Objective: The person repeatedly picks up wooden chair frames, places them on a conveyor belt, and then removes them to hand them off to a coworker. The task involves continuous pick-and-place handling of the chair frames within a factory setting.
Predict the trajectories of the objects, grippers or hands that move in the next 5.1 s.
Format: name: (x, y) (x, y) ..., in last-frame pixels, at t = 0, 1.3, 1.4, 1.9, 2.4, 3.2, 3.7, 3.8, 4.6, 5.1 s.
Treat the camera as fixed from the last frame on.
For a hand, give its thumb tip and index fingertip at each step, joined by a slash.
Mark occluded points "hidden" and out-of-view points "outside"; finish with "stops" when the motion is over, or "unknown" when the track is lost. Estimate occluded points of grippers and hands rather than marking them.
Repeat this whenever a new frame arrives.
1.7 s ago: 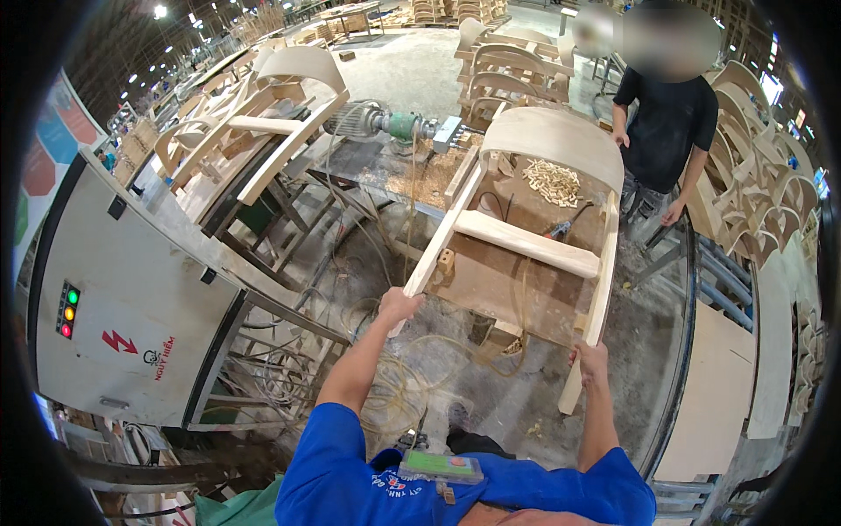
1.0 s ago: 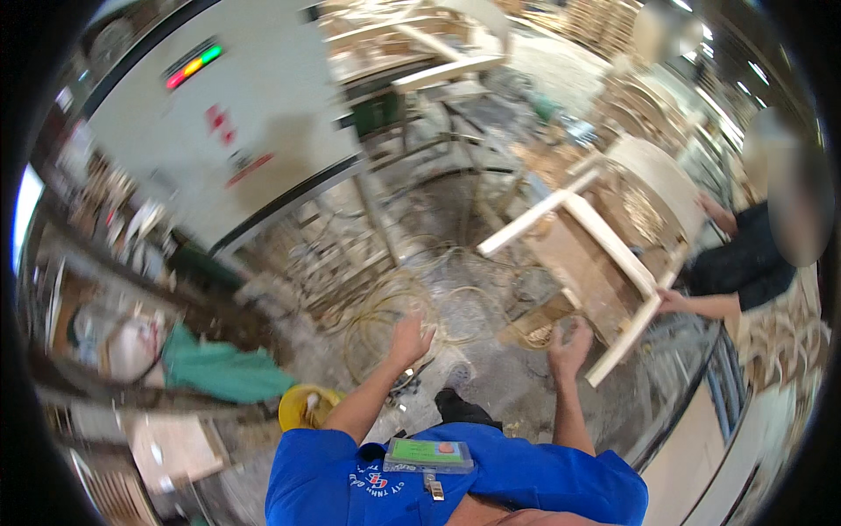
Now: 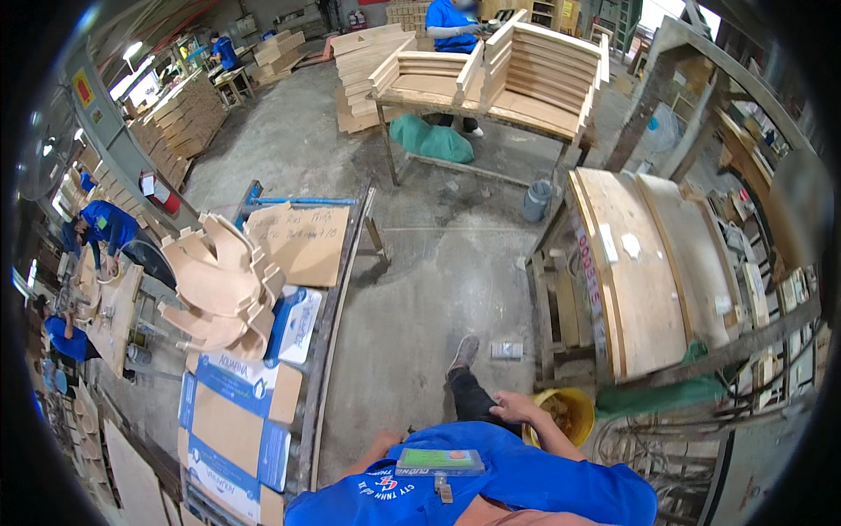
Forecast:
left hand: (411, 437)/(401, 438) (398, 177)/(398, 188) (399, 184)/(397, 192) (393, 180)/(393, 191) (404, 178)/(402, 189) (402, 161)/(398, 171) (388, 149)/(387, 159) (386, 143)/(386, 152) (386, 143)/(383, 149) (393, 136)/(392, 141)
right hand: (490, 409)/(495, 396) (458, 208)/(464, 209) (455, 205)/(460, 206) (472, 164)/(472, 166) (467, 161)/(468, 161) (473, 141)/(474, 143) (459, 92)/(469, 92) stops

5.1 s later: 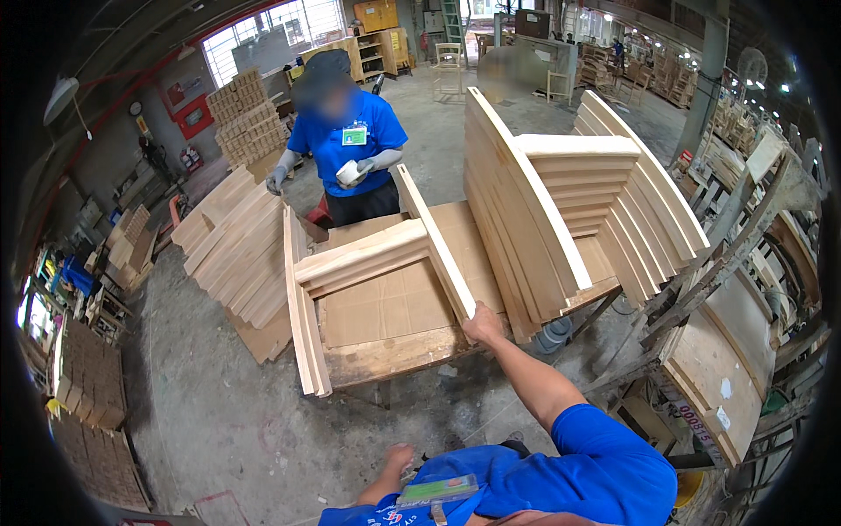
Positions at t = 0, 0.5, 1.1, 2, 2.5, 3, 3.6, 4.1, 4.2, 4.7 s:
H-shaped wooden chair frame: (361, 251) (356, 253) (358, 252) (358, 250) (357, 253) (362, 252) (366, 259) (392, 341) (392, 336) (433, 392)
left hand: (416, 440)/(421, 448) (419, 461)/(419, 472) (419, 448)/(415, 455) (417, 453)/(415, 460) (401, 453)/(401, 461) (283, 408)/(300, 413) (325, 371)/(320, 376) (343, 424)/(345, 433) (338, 412)/(341, 421) (368, 459)/(365, 453)
right hand: (467, 319)/(479, 307) (470, 319)/(477, 307) (471, 315)/(482, 301) (472, 314)/(483, 305) (469, 317)/(479, 305) (470, 319)/(479, 308) (477, 334)/(483, 318) (501, 380)/(508, 372) (501, 375)/(510, 365) (600, 445)/(615, 426)

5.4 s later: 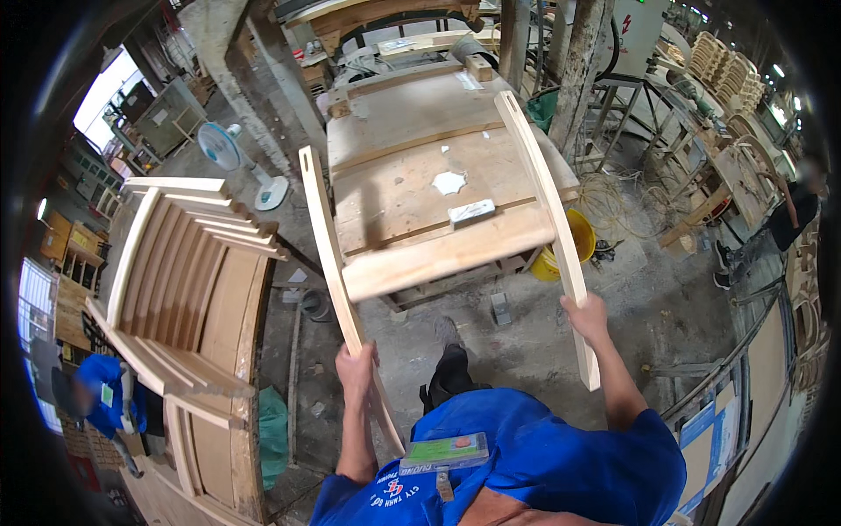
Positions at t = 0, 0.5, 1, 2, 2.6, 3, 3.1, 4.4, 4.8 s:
H-shaped wooden chair frame: (449, 252) (449, 199) (446, 207) (440, 206) (458, 214) (460, 196) (466, 196) (459, 194) (459, 194)
curved plywood backrest panel: hidden hidden hidden hidden hidden hidden hidden outside (763, 451)
small white scrap: (444, 150) (444, 150) (444, 147) (357, 149) hidden hidden hidden hidden hidden
left hand: (372, 344)/(368, 347) (389, 272)/(383, 279) (395, 285)/(382, 286) (397, 287)/(384, 287) (392, 290)/(381, 289) (386, 282)/(376, 268) (385, 279)/(375, 265) (605, 352)/(611, 346) (663, 408)/(688, 362)
right hand: (563, 300)/(571, 303) (550, 243)/(559, 247) (452, 151)/(451, 146) (365, 148)/(363, 148) (539, 102)/(539, 92) (553, 190)/(554, 185) (562, 203)/(563, 199) unknown

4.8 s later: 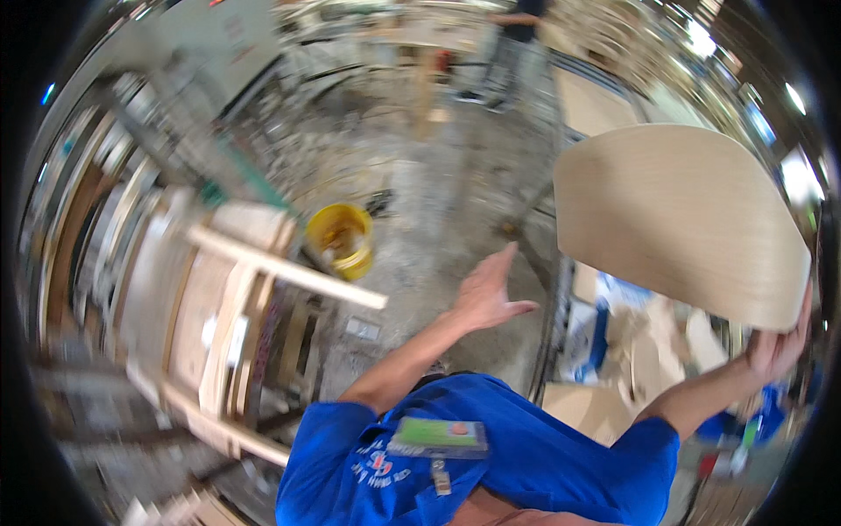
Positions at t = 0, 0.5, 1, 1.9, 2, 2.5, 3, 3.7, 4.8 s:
curved plywood backrest panel: (681, 221) (303, 193) (129, 279) (151, 294) (152, 294) (165, 240) (169, 233) (160, 288) (133, 276)
left hand: (529, 299)/(509, 243) (263, 295)/(239, 288) (146, 379)/(135, 373) (134, 364)/(128, 368) (132, 363)/(127, 366) (136, 366)/(126, 368) (138, 367)/(129, 369) (138, 365)/(132, 367) (290, 455)/(315, 450)
right hand: (804, 300)/(808, 271) (505, 115)/(496, 92) (183, 189)/(166, 181) (179, 202)/(168, 192) (180, 201)/(169, 191) (188, 209)/(180, 195) (175, 214)/(169, 205) (183, 187)/(176, 180) (338, 265)/(358, 281)

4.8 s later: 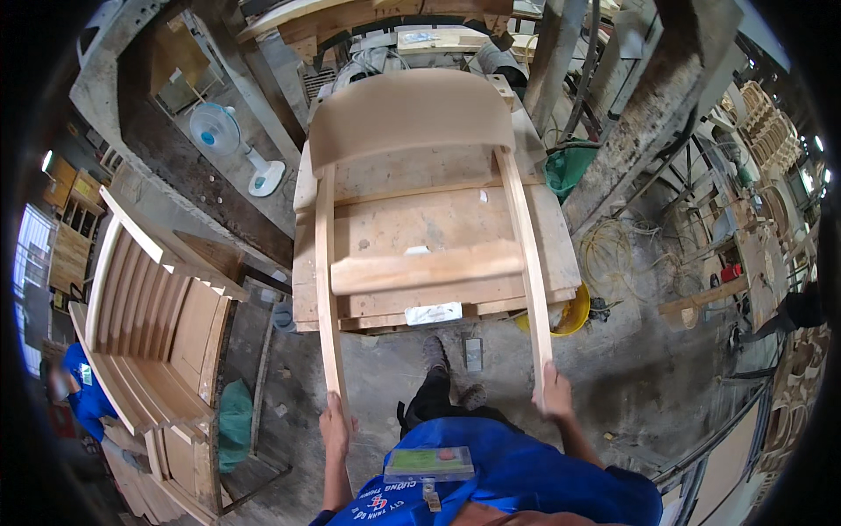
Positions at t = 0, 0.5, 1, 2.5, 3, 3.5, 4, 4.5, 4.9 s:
H-shaped wooden chair frame: (427, 268) (428, 190) (420, 159) (421, 162) (419, 161) (421, 162) (422, 164) stops
curved plywood backrest panel: (411, 116) (415, 65) (398, 53) (389, 69) (389, 70) (393, 72) (419, 67) (423, 67) (429, 67)
left hand: (332, 394)/(348, 404) (336, 320)/(346, 333) (332, 271)/(343, 287) (332, 273)/(343, 291) (331, 273)/(342, 289) (331, 273)/(342, 291) (332, 274)/(341, 290) (322, 268)/(336, 290) (312, 265)/(345, 286)
right hand: (550, 363)/(538, 382) (551, 274)/(543, 295) (531, 260)/(544, 250) (532, 263)/(544, 253) (533, 261)/(546, 251) (534, 260)/(547, 251) (531, 264)/(544, 256) (537, 259)/(523, 262) (538, 257)/(521, 259)

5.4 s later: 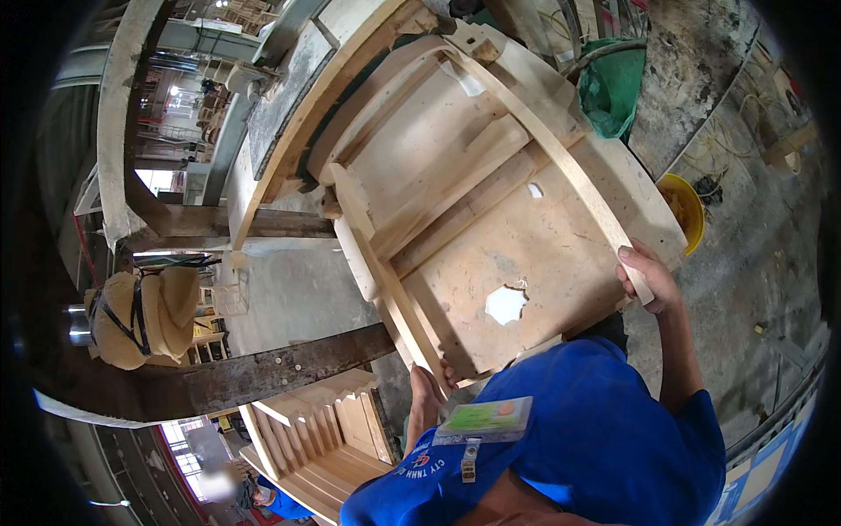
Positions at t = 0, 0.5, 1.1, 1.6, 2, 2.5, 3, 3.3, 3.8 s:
H-shaped wooden chair frame: (451, 187) (450, 189) (449, 190) (451, 188) (449, 188) (444, 194) (439, 208) (449, 220) (462, 240)
curved plywood backrest panel: (372, 92) (363, 96) (360, 97) (364, 94) (364, 95) (352, 111) (341, 120) (342, 119) (350, 120)
left hand: (417, 358)/(444, 363) (421, 357)/(447, 363) (420, 355)/(447, 361) (419, 354)/(447, 360) (416, 360)/(446, 364) (424, 349)/(449, 353) (413, 359)/(443, 359) (416, 374)/(445, 373) (422, 399)/(453, 399)
right hand: (624, 248)/(613, 250) (628, 247)/(618, 250) (627, 247)/(617, 249) (627, 247)/(615, 249) (626, 248)/(618, 253) (628, 240)/(621, 245) (630, 256)/(620, 261) (641, 278)/(627, 281) (656, 314)/(642, 312)

